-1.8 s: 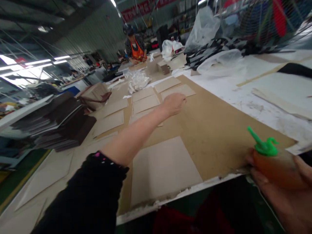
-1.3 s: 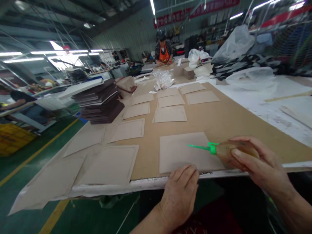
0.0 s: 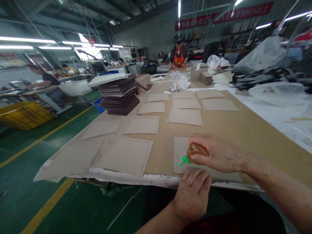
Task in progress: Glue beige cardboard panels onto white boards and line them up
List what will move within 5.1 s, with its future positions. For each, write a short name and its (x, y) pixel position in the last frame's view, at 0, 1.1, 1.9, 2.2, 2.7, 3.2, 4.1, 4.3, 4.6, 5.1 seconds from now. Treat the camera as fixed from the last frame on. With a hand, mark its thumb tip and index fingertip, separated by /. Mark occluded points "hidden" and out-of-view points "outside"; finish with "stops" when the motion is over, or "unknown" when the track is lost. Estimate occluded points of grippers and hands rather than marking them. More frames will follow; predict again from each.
glue bottle with green nozzle: (196, 153) (205, 127) (236, 127) (221, 129) (248, 136) (269, 157) (287, 175) (290, 174) (309, 181) (288, 203)
left hand: (209, 190)/(211, 179) (207, 189)/(211, 178) (205, 185)/(211, 177) (203, 185)/(211, 177) (203, 184)/(210, 176) (204, 184)/(211, 177) (204, 183)/(212, 177) (204, 183)/(211, 176) (207, 181)/(213, 174) (212, 176)/(215, 172)
right hand: (191, 153)/(192, 150) (203, 130)/(205, 128) (231, 131)/(234, 129) (221, 132)/(222, 129) (244, 138)/(248, 136) (260, 160)/(261, 156) (273, 172)/(273, 168) (280, 177)/(281, 172) (310, 176)/(295, 172) (289, 191)/(268, 184)

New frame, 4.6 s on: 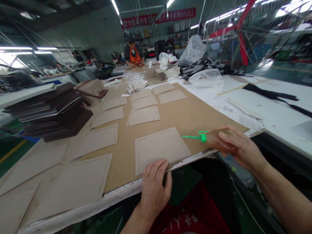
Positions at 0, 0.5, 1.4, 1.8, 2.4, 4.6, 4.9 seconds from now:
glue bottle with green nozzle: (219, 140) (214, 161) (219, 153) (220, 149) (222, 141) hidden (174, 142)
left hand: (167, 171)/(169, 163) (170, 164)/(171, 159) (172, 163)/(174, 156) (173, 163)/(175, 157) (172, 162)/(174, 158) (157, 182)/(162, 172) (157, 183)/(161, 172)
right hand: (218, 136)/(214, 136) (213, 152)/(203, 152) (216, 152)/(215, 144) (212, 148)/(211, 144) (217, 139)/(214, 133) unknown

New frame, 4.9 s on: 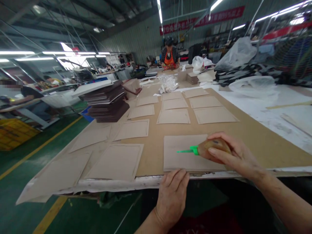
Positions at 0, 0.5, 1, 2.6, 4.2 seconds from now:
glue bottle with green nozzle: (213, 149) (199, 140) (264, 144) (261, 159) (271, 162)
bunch of beige cardboard panels: (190, 154) (190, 154) (190, 154) (191, 153) (177, 120)
left hand: (185, 183)/(189, 174) (176, 183)/(181, 175) (170, 175)/(173, 169) (179, 150)/(176, 138) (162, 127)/(159, 120)
right hand: (209, 148)/(207, 141) (197, 142)/(196, 135) (269, 136)/(263, 136) (270, 152)/(260, 151) (279, 155)/(269, 149)

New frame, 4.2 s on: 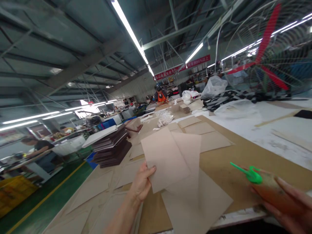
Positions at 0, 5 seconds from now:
glue bottle with green nozzle: (273, 192) (260, 190)
bunch of beige cardboard panels: (171, 158) (191, 144)
left hand: (158, 167)/(156, 159) (171, 167)/(165, 163)
right hand: (274, 182)/(264, 175) (275, 184)/(246, 163)

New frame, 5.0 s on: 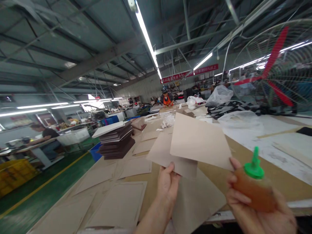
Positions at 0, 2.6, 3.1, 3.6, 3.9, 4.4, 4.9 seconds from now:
glue bottle with green nozzle: (254, 187) hidden hidden outside (269, 210) (233, 200) (214, 196)
bunch of beige cardboard panels: (195, 144) hidden hidden (249, 170) (218, 179) (196, 198) (196, 198)
beige cardboard panel: (197, 198) (190, 178) (210, 192) (209, 191) (199, 208) hidden hidden
left hand: (175, 162)/(169, 159) (207, 193)/(211, 185) (192, 211)/(201, 170) (200, 213)/(205, 172) (184, 210)/(177, 172) (178, 222)/(180, 201) (173, 215)/(177, 207)

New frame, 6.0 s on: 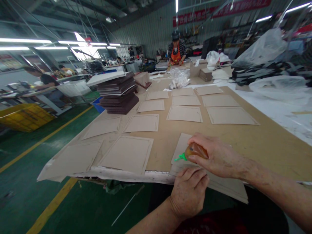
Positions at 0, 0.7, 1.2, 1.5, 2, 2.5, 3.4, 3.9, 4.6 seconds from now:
glue bottle with green nozzle: (196, 151) (195, 147) (197, 133) (198, 127) (230, 129) (220, 128) (245, 133) (276, 150) (271, 147)
left hand: (207, 188)/(210, 178) (205, 186)/(209, 179) (205, 186)/(210, 178) (204, 186)/(210, 178) (203, 184)/(210, 177) (202, 183)/(210, 177) stops
right hand: (191, 154)/(189, 149) (191, 152)/(189, 146) (193, 137)/(193, 133) (194, 130)/(195, 126) (224, 133)/(226, 129) (214, 133)/(215, 128) (242, 137)/(243, 133) (264, 154)/(264, 149) (261, 151)/(261, 145)

